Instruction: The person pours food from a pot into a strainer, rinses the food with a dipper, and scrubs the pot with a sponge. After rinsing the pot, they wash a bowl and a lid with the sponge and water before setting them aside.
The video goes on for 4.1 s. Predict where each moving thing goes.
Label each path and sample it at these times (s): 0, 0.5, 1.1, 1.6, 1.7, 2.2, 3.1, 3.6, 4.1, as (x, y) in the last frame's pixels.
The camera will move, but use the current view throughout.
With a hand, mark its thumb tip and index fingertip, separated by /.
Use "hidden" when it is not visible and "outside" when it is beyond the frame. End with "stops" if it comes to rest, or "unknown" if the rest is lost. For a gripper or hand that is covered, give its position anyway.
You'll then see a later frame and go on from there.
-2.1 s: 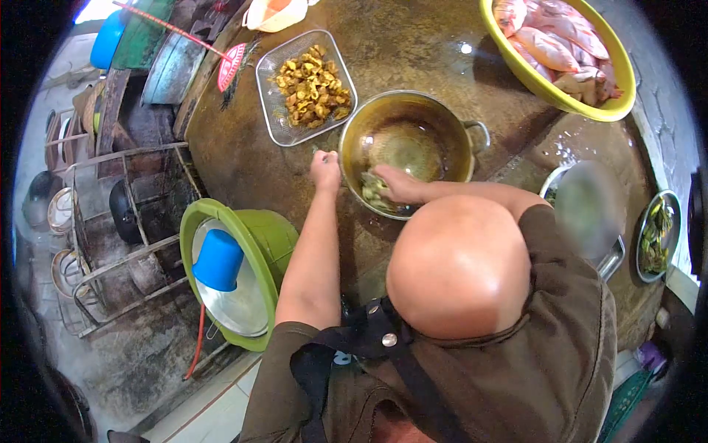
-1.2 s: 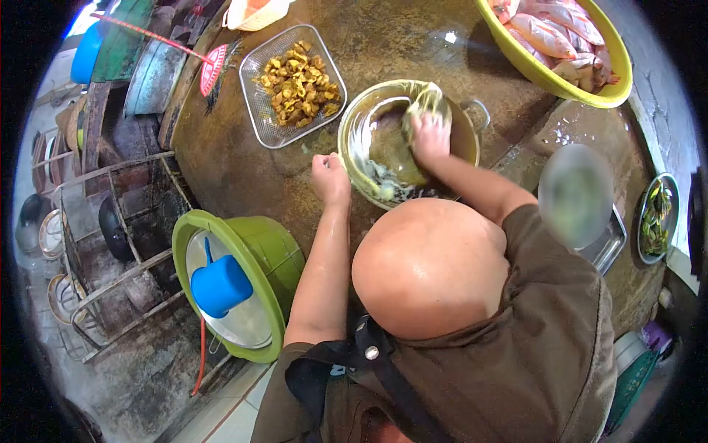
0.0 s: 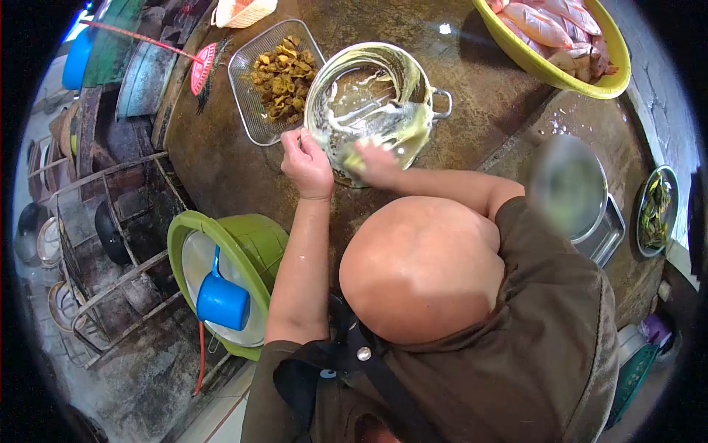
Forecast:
metal pot with two handles: (368, 113) (368, 116) (367, 117) (375, 113) (372, 112) (382, 113) (392, 112) (391, 113) (384, 117)
soapy yellow-green sponge: (356, 159) (360, 157) (403, 116) (407, 96) (393, 133) (414, 102) (358, 164) stops
left hand: (307, 131)/(305, 132) (306, 134)/(304, 137) (304, 140)/(304, 145) (312, 127)/(311, 134) (309, 125)/(308, 132) (316, 120)/(315, 126) (324, 114)/(323, 120) (325, 112)/(322, 119) (314, 118)/(312, 127)
right hand: (352, 167)/(355, 144) (366, 161)/(365, 143) (394, 134)/(383, 111) (387, 121)/(388, 94) (376, 150)/(379, 121) (389, 119)/(402, 96) (360, 165)/(359, 148) (360, 177)/(357, 141) (369, 180)/(353, 149)

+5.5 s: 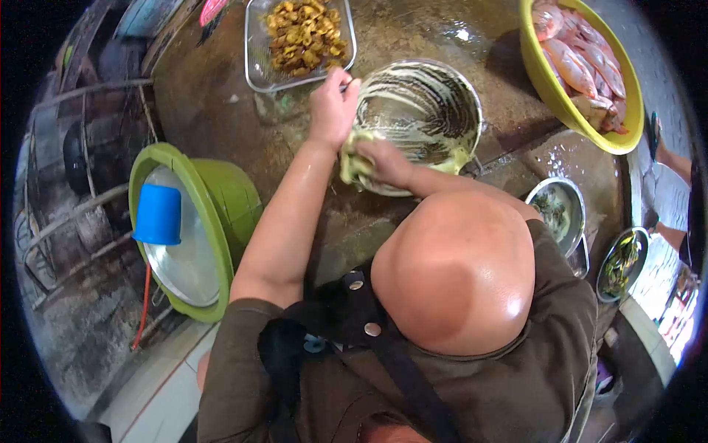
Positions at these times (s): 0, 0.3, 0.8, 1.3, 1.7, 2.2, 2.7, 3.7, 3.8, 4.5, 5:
metal pot with two handles: (414, 126) (407, 128) (400, 131) (395, 130) (405, 115) (414, 109) (427, 124) (455, 98) (475, 101) (462, 97) (452, 90)
soapy yellow-green sponge: (360, 156) (401, 170) (387, 175) (382, 164) (440, 112) (434, 86) (399, 170) (570, 136) (584, 140) (483, 76) (477, 27)
left hand: (357, 83)/(347, 85) (353, 84)/(343, 87) (348, 88)/(340, 91) (348, 87)/(342, 89) (342, 91)/(337, 93) (354, 85)/(350, 86) (335, 113)/(333, 116) (442, 136)/(432, 137) (446, 107)/(442, 119) (400, 19)/(407, 15) (363, 33)/(377, 27)
right hand: (367, 167)/(361, 154) (398, 174)/(391, 165) (385, 174)/(378, 170) (382, 172)/(370, 168) (430, 114)/(437, 94) (429, 96)/(433, 76) (403, 193)/(393, 163) (590, 156)/(573, 94) (605, 166)/(583, 93) (466, 85)/(474, 47) (464, 24)/(466, 24)

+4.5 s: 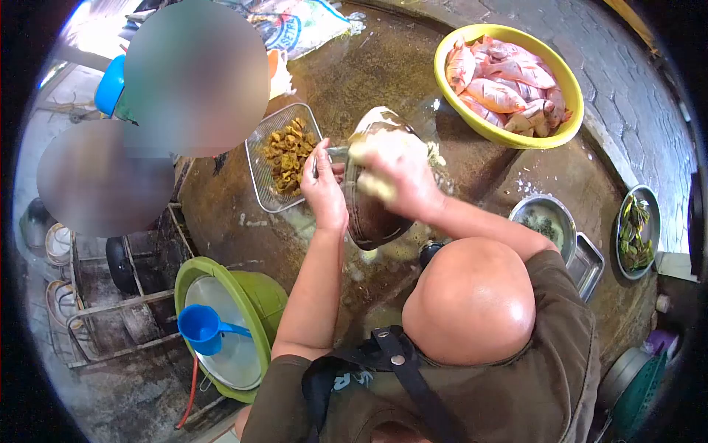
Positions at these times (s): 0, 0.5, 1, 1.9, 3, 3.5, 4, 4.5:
metal pot with two handles: (383, 183) (380, 180) (371, 155) (359, 147) (361, 162) (355, 201) (330, 264) (330, 279)
soapy yellow-green sponge: (378, 166) (401, 114) (364, 163) (402, 161) (383, 105) (463, 181) hidden hidden
blue plastic water dipper: (201, 329) (201, 329) (201, 329) (201, 329) (201, 329) (201, 329) (201, 329) (219, 343)
left hand: (323, 152)/(331, 144) (310, 166)/(319, 158) (299, 131)/(307, 125) (288, 125)/(298, 118) (288, 132)/(297, 125) (288, 207)/(292, 199) (286, 290)/(293, 286) (300, 306)/(309, 304)
right hand: (374, 177)/(362, 153) (390, 118)/(394, 116) (353, 188)/(346, 173) (393, 170)/(393, 152) (382, 120)/(377, 108) (433, 203)/(433, 203) (401, 194)/(397, 173) (194, 358)/(185, 329)

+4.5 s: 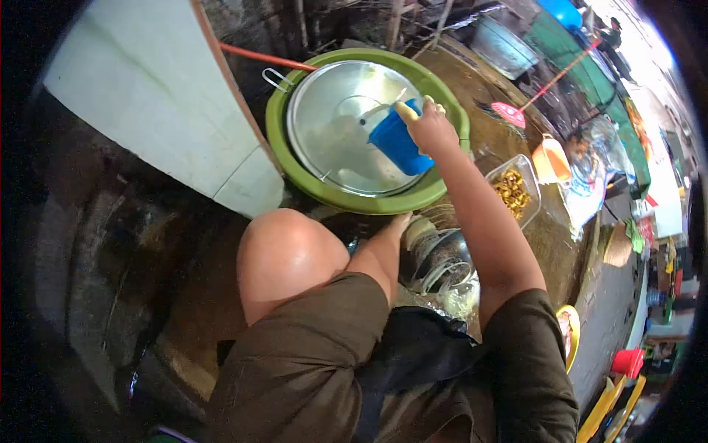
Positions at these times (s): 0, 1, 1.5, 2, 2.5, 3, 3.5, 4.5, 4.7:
metal pot with two handles: (440, 253) (444, 255) (441, 257) (452, 262) (484, 244) (478, 256) (452, 261) (447, 262) (438, 260)
blue plastic water dipper: (402, 140) (431, 130) (462, 143) (508, 169) (430, 122) (411, 141) (452, 140) (413, 131) (409, 146)
left hand: (405, 219)/(397, 222) (435, 210)/(416, 208) (436, 219)/(417, 206) (440, 222)/(416, 218) (485, 218)/(482, 223) (478, 260)/(481, 248) (432, 241)/(434, 232) (437, 266)/(444, 254) (421, 256)/(427, 247)
right hand: (405, 109)/(433, 102) (441, 152)/(437, 149) (461, 167)/(461, 158) (499, 182)/(497, 173) (454, 145)/(462, 122) (432, 161)/(430, 166) (455, 172)/(456, 165) (436, 158)/(445, 144) (438, 157)/(440, 164)

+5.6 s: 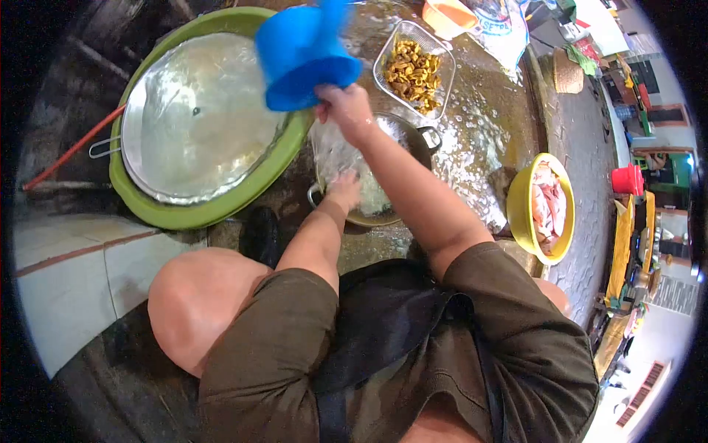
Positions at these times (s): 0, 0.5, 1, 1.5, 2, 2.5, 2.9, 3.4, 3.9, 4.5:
metal pot with two handles: (375, 169) (381, 169) (387, 165) (389, 165) (464, 166) (417, 177) (376, 184) (393, 163) stops
blue plastic water dipper: (304, 59) (195, 106) (195, 106) (195, 106) (195, 106) (195, 106) (195, 106) (196, 94) (226, 125) (226, 102)
left hand: (355, 186)/(351, 178) (335, 164)/(343, 143) (336, 169)/(331, 139) (330, 172)/(322, 175) (447, 138)/(439, 135) (379, 157)/(375, 151) (327, 172)/(323, 174) (336, 182)/(329, 173) (333, 188)/(326, 173) (362, 204)/(370, 182)
right hand: (320, 90)/(319, 89) (386, 182)/(391, 168) (348, 185)/(347, 171) (351, 163)/(351, 148) (395, 158)/(396, 152) (401, 91)/(406, 84) (184, 60)/(211, 30) (220, 90)/(230, 73) (263, 88)/(257, 97) (235, 116)/(226, 117)

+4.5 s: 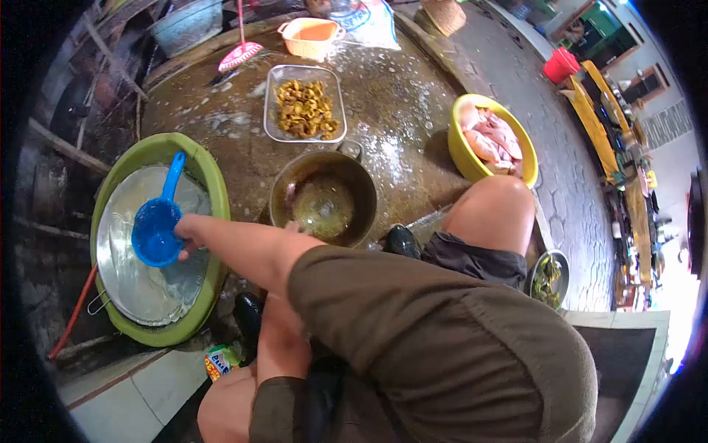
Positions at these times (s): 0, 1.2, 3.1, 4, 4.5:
metal pot with two handles: (323, 200) (317, 197) (298, 227) (265, 194) (274, 206)
blue plastic water dipper: (159, 231) (276, 125) (207, 156) (241, 126) (157, 218)
left hand: (312, 249)/(308, 227) (313, 232)/(315, 228) (268, 202)/(254, 195) (290, 197)/(290, 196) (315, 232)/(312, 228)
right hand: (172, 238)/(167, 241) (291, 144)/(293, 133) (231, 174)/(228, 169) (266, 137)/(265, 126) (186, 206)/(187, 189)

